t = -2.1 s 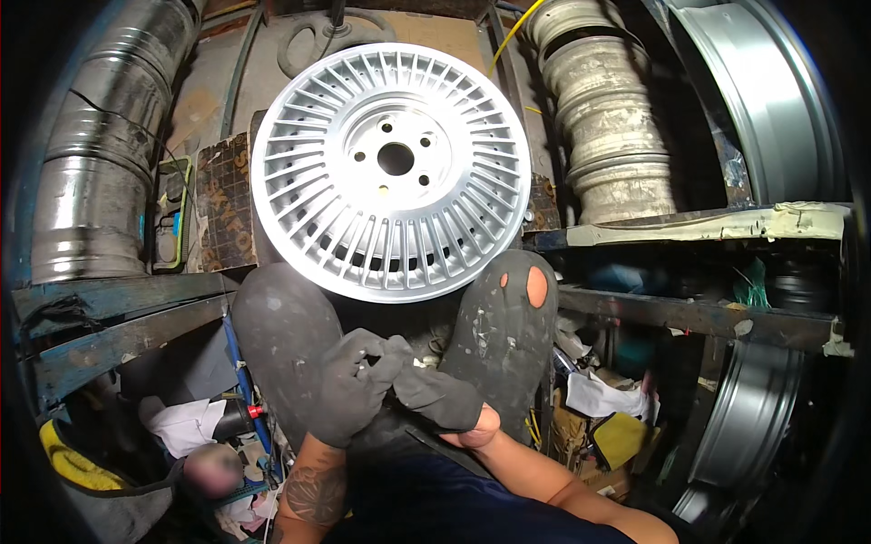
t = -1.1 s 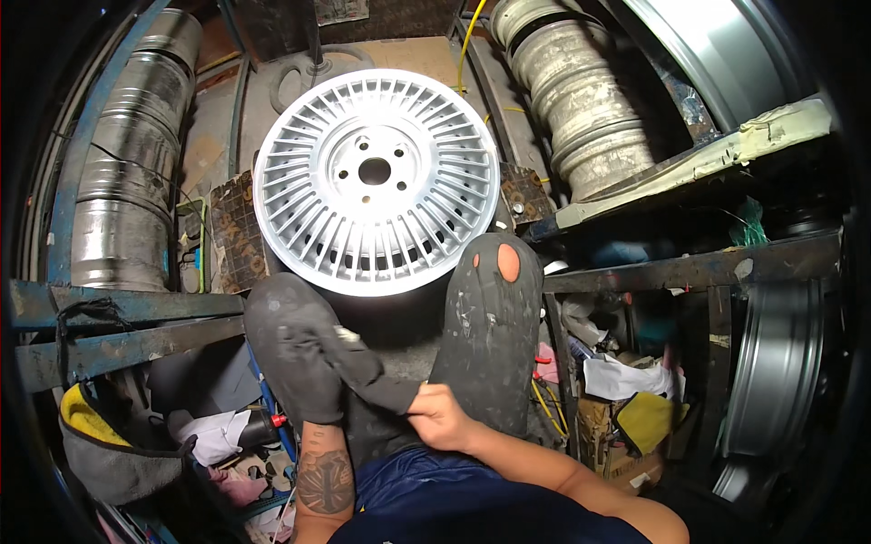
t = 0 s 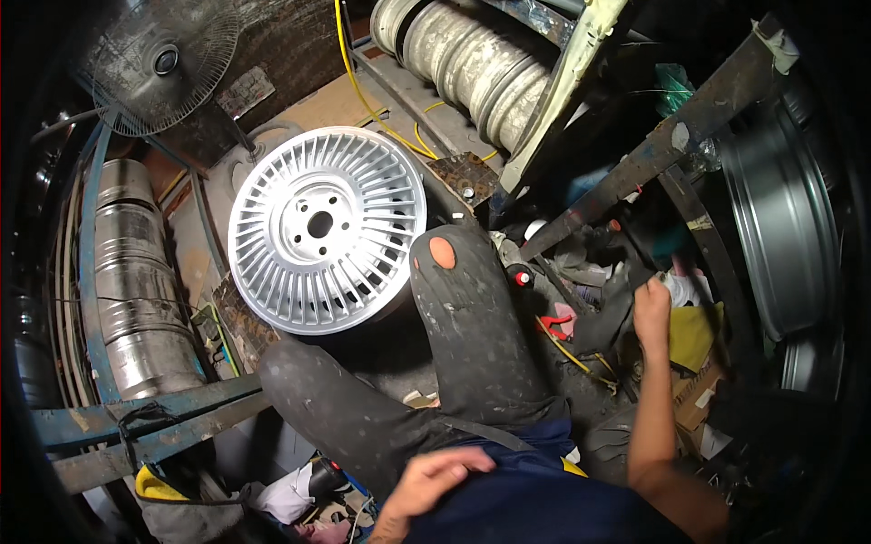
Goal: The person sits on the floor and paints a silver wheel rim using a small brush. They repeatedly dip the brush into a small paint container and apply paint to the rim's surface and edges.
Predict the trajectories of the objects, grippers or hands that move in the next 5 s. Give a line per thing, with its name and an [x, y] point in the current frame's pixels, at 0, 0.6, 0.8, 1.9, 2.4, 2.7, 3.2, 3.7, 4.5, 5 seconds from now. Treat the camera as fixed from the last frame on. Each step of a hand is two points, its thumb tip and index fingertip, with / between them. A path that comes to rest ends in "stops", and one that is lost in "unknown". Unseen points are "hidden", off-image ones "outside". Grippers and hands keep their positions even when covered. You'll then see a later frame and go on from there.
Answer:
silver multi-spoke wheel rim: [325, 228] [326, 225] [323, 224] [330, 234] [318, 241] [316, 249] [317, 261] [319, 264] [319, 264] [315, 255]
pair of dark grey work gloves: [619, 296] [683, 320] [679, 321] hidden hidden hidden hidden hidden hidden hidden
left hand: [466, 472]/[481, 452] [391, 216]/[378, 203] [404, 217]/[400, 196] [247, 295]/[269, 300] [189, 273]/[211, 269] [181, 276]/[201, 266] [192, 281]/[209, 272] [199, 290]/[215, 280] [196, 290]/[212, 277] [187, 288]/[204, 269]
right hand: [639, 283]/[640, 290] [701, 317]/[703, 326] [707, 326]/[707, 332] [390, 151]/[390, 161] [397, 158]/[407, 175] [401, 193]/[420, 209] [392, 188]/[424, 202] [367, 187]/[391, 160] [370, 177]/[390, 167] [382, 154]/[397, 159]

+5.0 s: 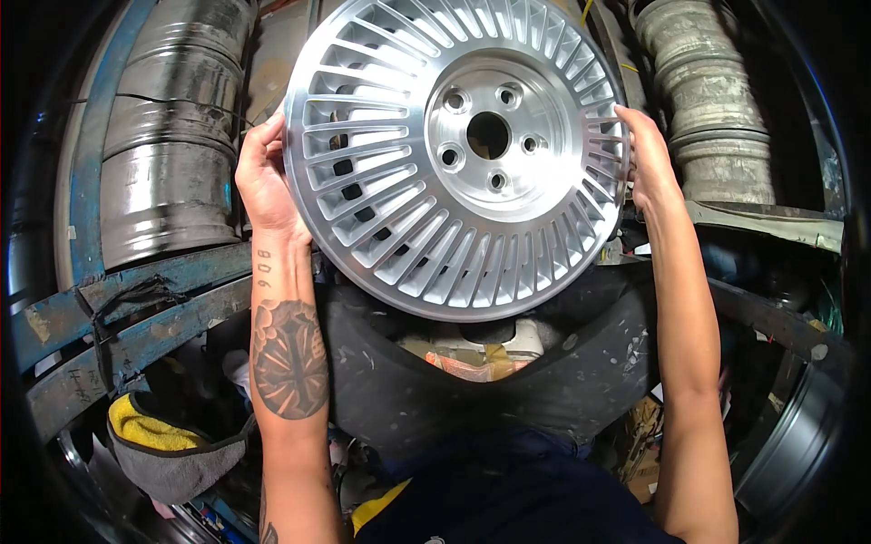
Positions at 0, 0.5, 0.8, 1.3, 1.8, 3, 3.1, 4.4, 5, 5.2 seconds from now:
silver multi-spoke wheel rim: [465, 152] [469, 135] [471, 138] [447, 141] [465, 132] [391, 109] [406, 110] [382, 110] stops
left hand: [264, 119]/[304, 100] [255, 105]/[306, 71] [260, 113]/[312, 75] [243, 128]/[220, 111] [199, 94]/[273, 55] [194, 113]/[191, 101] [208, 107]/[202, 95] [224, 131]/[204, 115] [230, 141]/[210, 126] [227, 148]/[208, 133]
right hand: [617, 106]/[613, 115] [619, 96]/[614, 99] [617, 96]/[613, 96] [587, 94]/[580, 137] [568, 83]/[583, 58] [589, 365]/[588, 366] [591, 367]/[588, 368] [588, 374]/[581, 371] stops

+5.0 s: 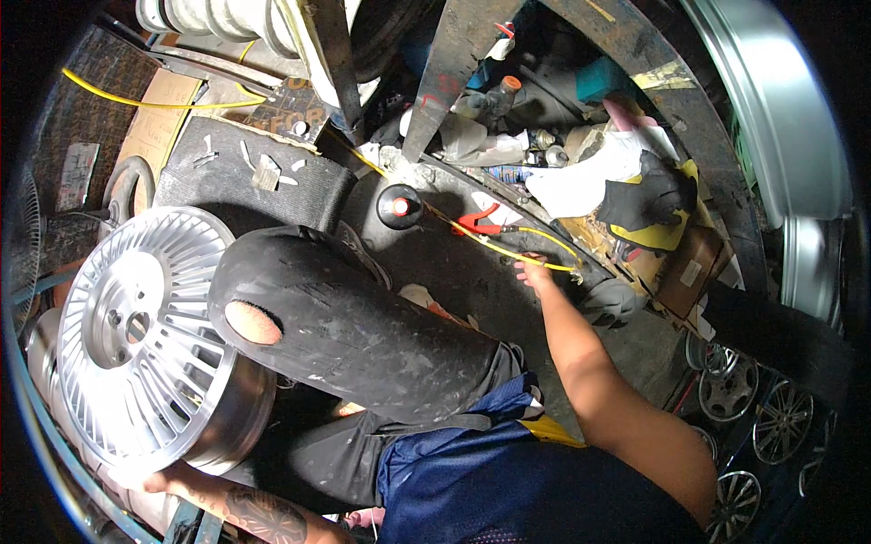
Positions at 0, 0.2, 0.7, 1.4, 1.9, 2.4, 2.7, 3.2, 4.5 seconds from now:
left hand: [132, 448]/[125, 448] [135, 451]/[128, 451] [141, 448]/[133, 449] [156, 457]/[148, 461] [161, 457]/[153, 467] [161, 455]/[151, 469] [163, 453]/[156, 466] [156, 456]/[149, 466] [159, 449]/[151, 463]
right hand: [522, 251]/[516, 254] [524, 251]/[517, 253] [524, 248]/[519, 251] [523, 255]/[519, 255] [526, 255]/[519, 254] [527, 258]/[519, 255] [530, 262]/[522, 257] [526, 260]/[521, 256] [513, 269]/[505, 269]

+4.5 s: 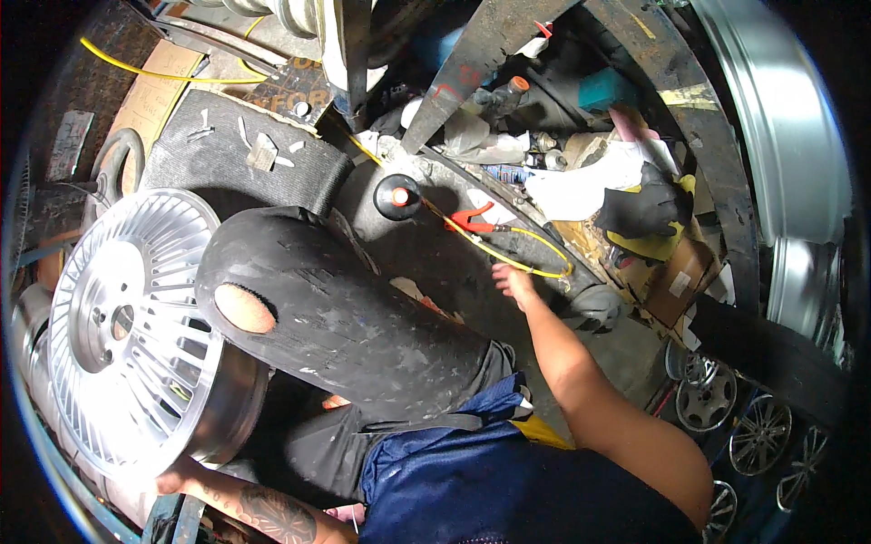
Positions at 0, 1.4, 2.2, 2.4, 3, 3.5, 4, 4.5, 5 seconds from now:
silver multi-spoke wheel rim: [140, 333] [142, 328] [144, 312] [144, 316] [138, 323] stops
plastic bottle with orange cap: [505, 98] [505, 98] [525, 101] [521, 100] [484, 220] [506, 291] [505, 282] [509, 281] [501, 269]
right hand: [502, 268]/[494, 268] [398, 227]/[420, 180] [501, 106]/[528, 107] [488, 99]/[519, 100] [476, 233]/[498, 199] [503, 293]/[508, 285] [499, 287]/[501, 277] [494, 293]/[506, 278] [495, 274]/[506, 249]

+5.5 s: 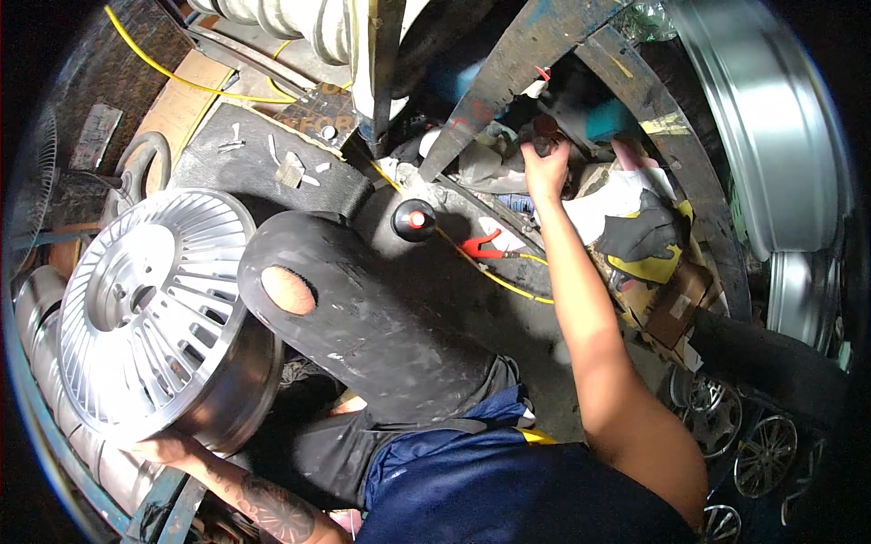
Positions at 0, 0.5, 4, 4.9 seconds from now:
plastic bottle with orange cap: [540, 136] [517, 134] stops
right hand: [526, 142]/[550, 137] [518, 210]/[510, 211] [513, 296]/[511, 307] [508, 299]/[511, 312]

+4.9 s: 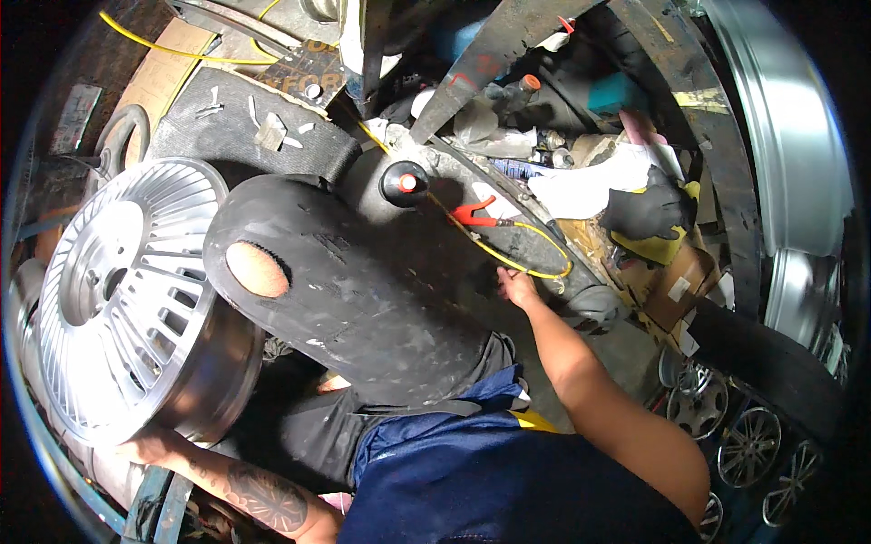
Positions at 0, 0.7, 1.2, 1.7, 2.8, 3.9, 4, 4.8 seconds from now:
small thin paintbrush: [506, 277] [504, 275] [509, 277] [505, 274] [531, 223] [483, 263] [484, 259] [484, 254]
left hand: [117, 417]/[107, 428] [115, 418]/[101, 434] [116, 415]/[105, 426] [115, 415]/[101, 426] [117, 413]/[104, 424] [120, 409]/[101, 428] [121, 408]/[102, 428] [113, 442]/[94, 419]
right hand: [499, 268]/[502, 281] [496, 274]/[494, 275] [502, 279]/[500, 279] [498, 278]/[495, 279] [529, 219]/[523, 211] [492, 275]/[472, 279] [500, 272]/[480, 277] [525, 239]/[502, 241]

